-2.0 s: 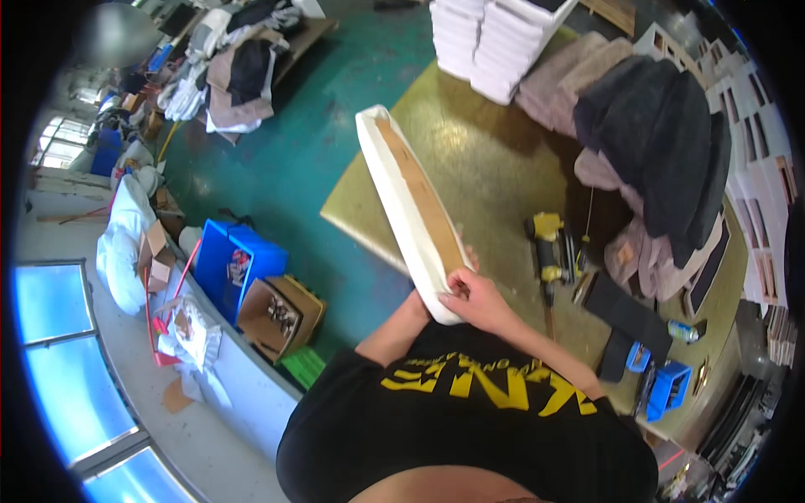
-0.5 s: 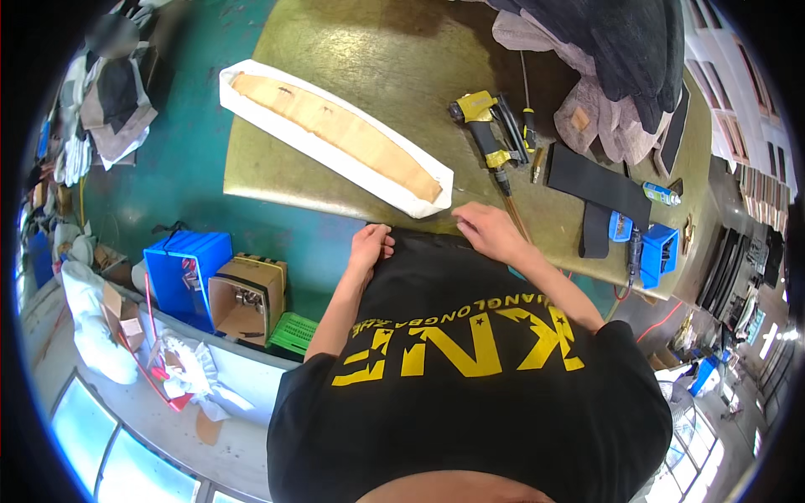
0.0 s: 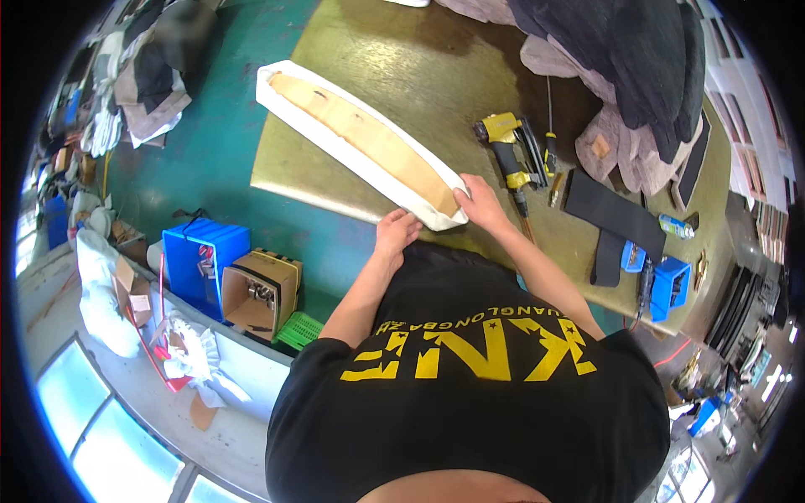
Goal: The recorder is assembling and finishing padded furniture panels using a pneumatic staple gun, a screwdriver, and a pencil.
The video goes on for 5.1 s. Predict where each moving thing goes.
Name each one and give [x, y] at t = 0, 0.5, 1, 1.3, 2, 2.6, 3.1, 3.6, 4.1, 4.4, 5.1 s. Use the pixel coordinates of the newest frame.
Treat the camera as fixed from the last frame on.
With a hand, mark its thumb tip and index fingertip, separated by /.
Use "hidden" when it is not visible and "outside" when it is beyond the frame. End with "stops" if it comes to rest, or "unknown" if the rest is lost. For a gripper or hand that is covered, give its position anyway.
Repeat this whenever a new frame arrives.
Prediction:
white padded panel with wooden back: [362, 138] [387, 119] [391, 120] [372, 143] [385, 143] [389, 142] [386, 141] [381, 141] [388, 139] stops
long screwdriver with yellow-black handle: [550, 130] [550, 130] [550, 130] [550, 130] [548, 131] [504, 258] [498, 256] [498, 249] [491, 257] [493, 256] [482, 258]
left hand: [411, 213]/[412, 212] [457, 230]/[455, 208] [470, 233]/[474, 212] [414, 206]/[408, 193] [424, 199]/[419, 208] [435, 210]/[450, 194] [433, 207]/[452, 193] [429, 209]/[451, 195] stops
right hand: [456, 190]/[460, 181] [451, 196]/[438, 216] [463, 202]/[449, 217] [465, 182]/[466, 186] [536, 151]/[547, 145] [511, 300]/[514, 278] [505, 298]/[505, 273] [504, 294]/[501, 267] [493, 292]/[494, 272] [494, 295]/[495, 274] [483, 286]/[483, 269]

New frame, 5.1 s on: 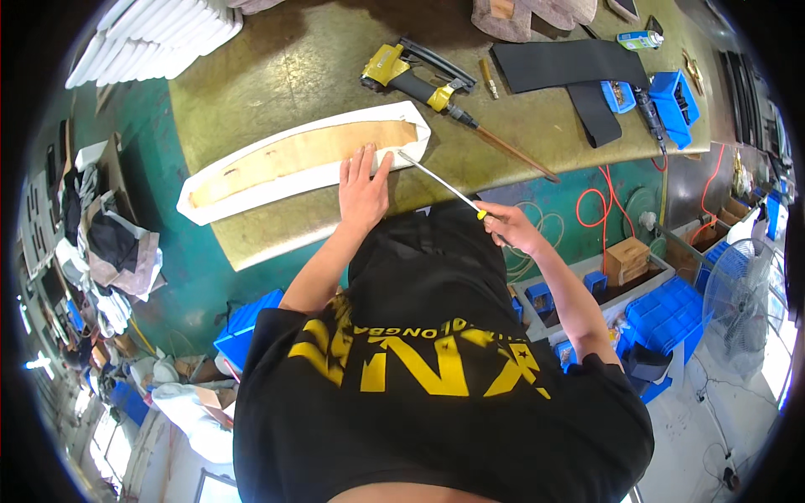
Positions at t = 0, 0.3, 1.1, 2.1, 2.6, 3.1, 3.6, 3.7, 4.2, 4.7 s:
long screwdriver with yellow-black handle: [460, 196] [464, 200] [463, 194] [457, 205] [473, 168] [469, 155] [465, 147] [465, 143] [455, 159] [466, 144]
right hand: [483, 219]/[474, 201] [489, 217]/[473, 210] [487, 213]/[481, 209] [490, 211]/[484, 224] [513, 202]/[506, 175] [509, 190]/[495, 166] [509, 179]/[493, 159] [512, 174]/[493, 152] [492, 192]/[481, 169] [509, 173]/[490, 153]

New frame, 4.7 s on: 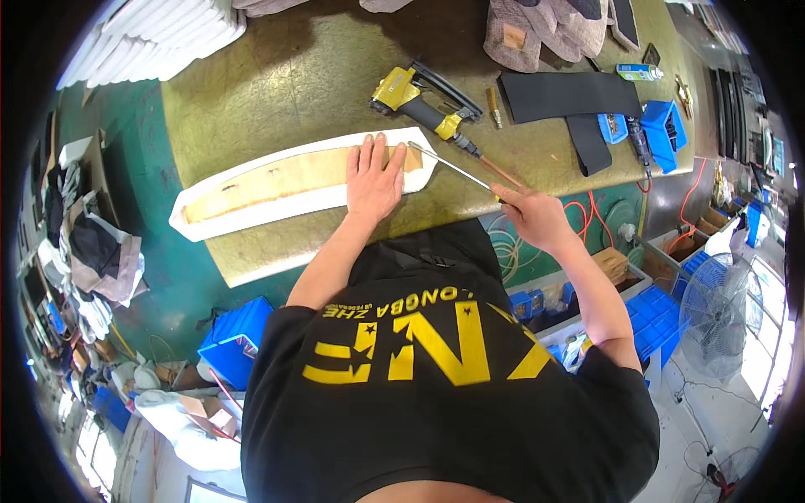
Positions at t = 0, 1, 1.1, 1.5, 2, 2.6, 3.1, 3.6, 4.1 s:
long screwdriver with yellow-black handle: [475, 180] [456, 195] [456, 199] [449, 197] [451, 198] [460, 193] [458, 196] [456, 193] [455, 202]
right hand: [510, 206]/[494, 186] [481, 230]/[473, 206] [475, 231]/[468, 206] [471, 231]/[464, 203] [469, 232]/[460, 207] [483, 226]/[474, 201] [481, 230]/[473, 206] [481, 230]/[474, 205] [475, 228]/[464, 211]

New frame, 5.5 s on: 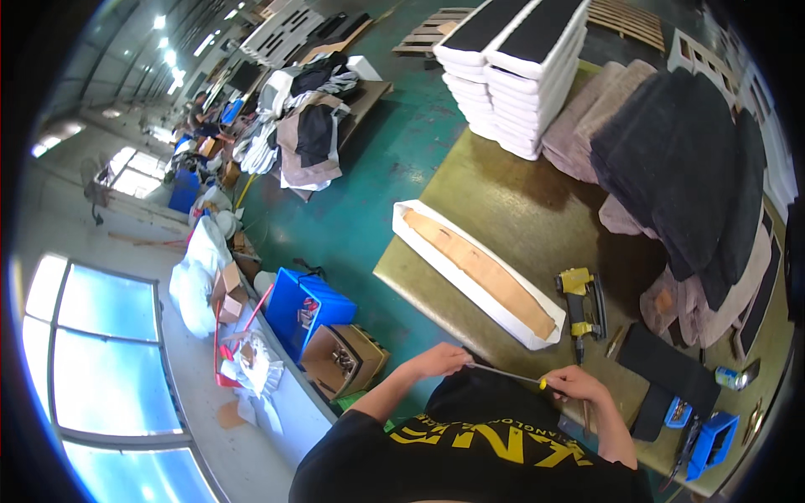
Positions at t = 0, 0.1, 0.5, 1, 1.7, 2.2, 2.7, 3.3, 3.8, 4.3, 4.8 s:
white padded panel with wooden back: [478, 269] [478, 269] [478, 269] [478, 265] [483, 276] stops
long screwdriver with yellow-black handle: [518, 377] [511, 377] [500, 309] [442, 263] [426, 280] [416, 282] [413, 272] [412, 287] [414, 289] [418, 283] [414, 267]
left hand: [470, 357]/[460, 370] [448, 359]/[445, 369] [393, 299]/[387, 290] [413, 234]/[411, 234] [412, 246]/[416, 248] [417, 248]/[423, 246] [418, 247]/[424, 245] [419, 247]/[424, 248] [419, 243]/[421, 249] [419, 244]/[420, 251] [419, 244]/[418, 254]
right hand: [547, 380]/[541, 386] [541, 379]/[538, 386] [510, 348]/[514, 329] [452, 295]/[451, 274] [430, 310]/[432, 292] [412, 313]/[417, 297] [408, 303]/[413, 287] [406, 309]/[416, 295] [408, 317]/[414, 300] [413, 314]/[420, 296] [412, 296]/[417, 279]

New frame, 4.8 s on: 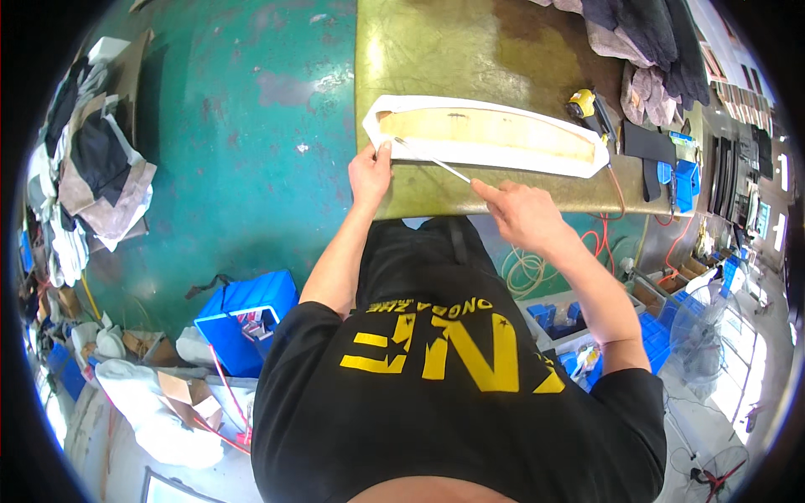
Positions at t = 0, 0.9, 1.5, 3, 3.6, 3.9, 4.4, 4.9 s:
long screwdriver with yellow-black handle: [458, 174] [447, 196] [438, 193] [433, 198] stops
left hand: [387, 143]/[388, 156] [383, 146]/[382, 157] [382, 143]/[383, 147] [382, 143]/[378, 142] stops
right hand: [495, 209]/[477, 185] [469, 224]/[456, 203] [465, 229]/[455, 205] [455, 236]/[448, 212] stops

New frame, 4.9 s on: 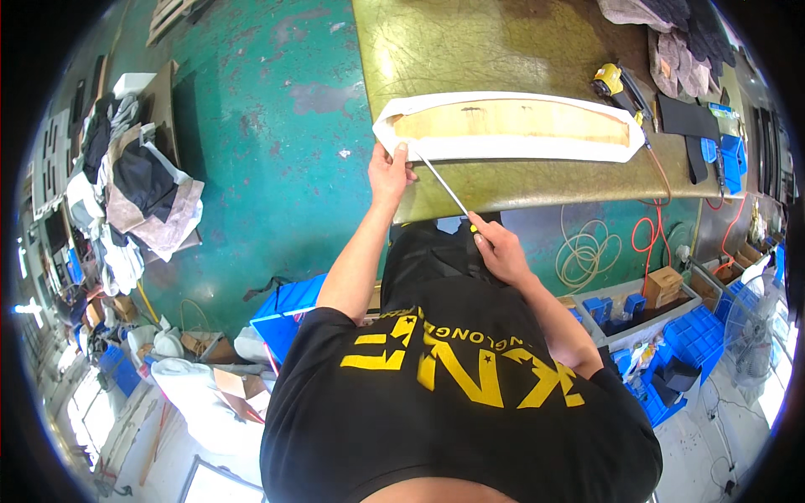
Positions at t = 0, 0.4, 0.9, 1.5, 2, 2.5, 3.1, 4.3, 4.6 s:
white padded panel with wooden back: [511, 124] [512, 124] [511, 125] [513, 125] [512, 126] [519, 125] [516, 126] [522, 127] [528, 128]
long screwdriver with yellow-black handle: [455, 199] [455, 195] [449, 199] [469, 186] [462, 202] [507, 193] [490, 152] [478, 119] [472, 131]
left hand: [404, 144]/[400, 145] [403, 144]/[403, 146] [404, 145]/[403, 145] [405, 144]/[402, 144] [399, 148]/[397, 148] [390, 174]/[393, 175] [388, 132]/[358, 122] [406, 118]/[396, 114] [409, 120]/[400, 114]
right hand: [479, 237]/[471, 213] [476, 239]/[470, 213] [465, 243]/[462, 218] [491, 213]/[495, 203] [487, 210]/[466, 229] [535, 185]/[527, 202] [532, 181]/[520, 159] [531, 150]/[502, 122] [519, 167]/[496, 139]

